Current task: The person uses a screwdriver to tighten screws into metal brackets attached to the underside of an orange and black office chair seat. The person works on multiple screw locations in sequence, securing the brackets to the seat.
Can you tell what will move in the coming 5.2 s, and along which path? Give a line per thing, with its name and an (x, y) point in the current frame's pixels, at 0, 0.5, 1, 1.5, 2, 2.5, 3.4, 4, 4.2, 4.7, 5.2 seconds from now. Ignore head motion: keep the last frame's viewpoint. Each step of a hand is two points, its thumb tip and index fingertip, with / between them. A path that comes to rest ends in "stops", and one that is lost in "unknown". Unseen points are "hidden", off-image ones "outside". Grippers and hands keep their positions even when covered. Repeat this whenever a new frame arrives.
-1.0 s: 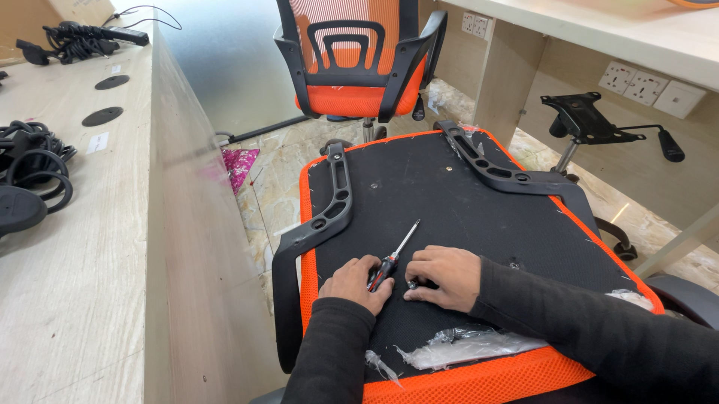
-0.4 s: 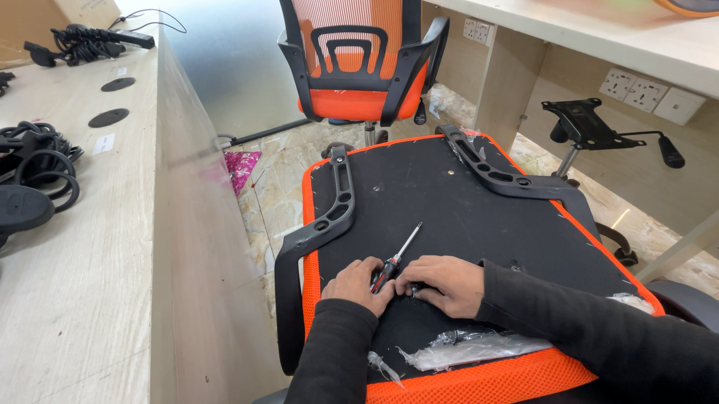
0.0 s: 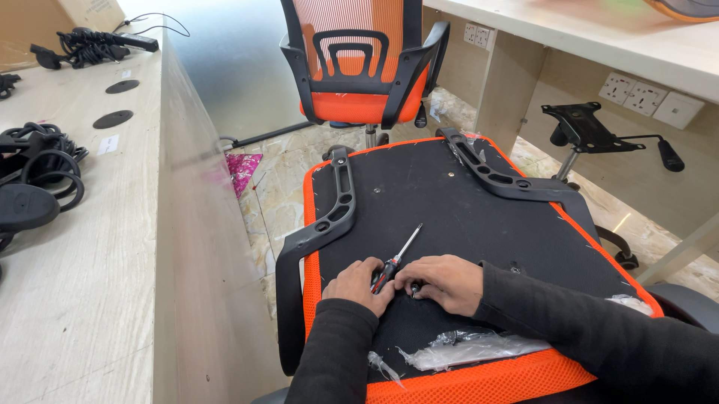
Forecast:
screwdriver with red and black handle: (397, 259) (398, 257) (396, 257) (397, 258) (397, 257) (398, 256) (397, 259) (401, 251) (407, 246) (405, 262) (403, 266)
silver screw: (415, 287) (416, 287) (412, 287) hidden hidden hidden hidden hidden hidden hidden (409, 304)
left hand: (394, 286)/(378, 270) (394, 284)/(379, 267) (394, 284)/(378, 268) (394, 285)/(379, 267) (396, 283)/(378, 268) (394, 283)/(379, 267) (383, 259)/(382, 261) (378, 231)/(386, 217) (390, 233)/(397, 219) (397, 263)/(402, 253) (390, 290)/(403, 279)
right hand: (419, 297)/(398, 285) (421, 295)/(399, 287) (423, 290)/(401, 288) (417, 298)/(408, 289) (429, 289)/(402, 291) (417, 295)/(408, 281) (419, 302)/(413, 291) (397, 287)/(383, 270) (398, 277)/(386, 269) (408, 293)/(398, 285) (417, 310)/(408, 304)

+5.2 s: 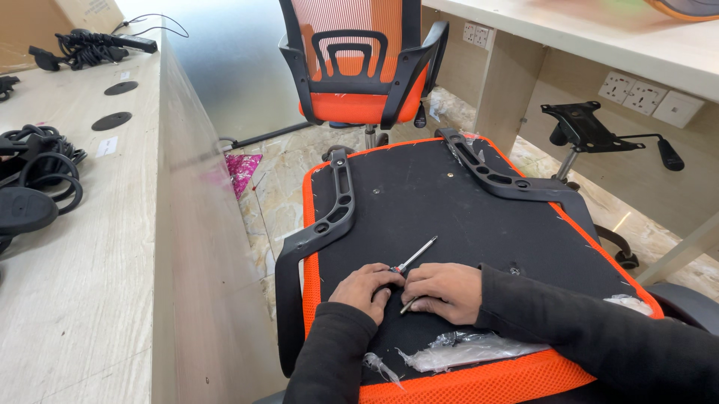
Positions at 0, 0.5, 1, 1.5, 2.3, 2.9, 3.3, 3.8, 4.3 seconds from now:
silver screw: (408, 305) (419, 303) (418, 292) (425, 288) (410, 290) stops
left hand: (389, 291)/(402, 280) (421, 319)/(400, 292) (390, 297)/(401, 284) (383, 291)/(391, 277) stops
right hand: (416, 311)/(407, 305) (428, 310)/(421, 305) (426, 294)/(417, 287) (428, 290)/(419, 288) (417, 299)/(410, 290) (412, 301)/(418, 292) (409, 302)/(418, 292) (412, 306)/(410, 291) (410, 303)/(417, 293)

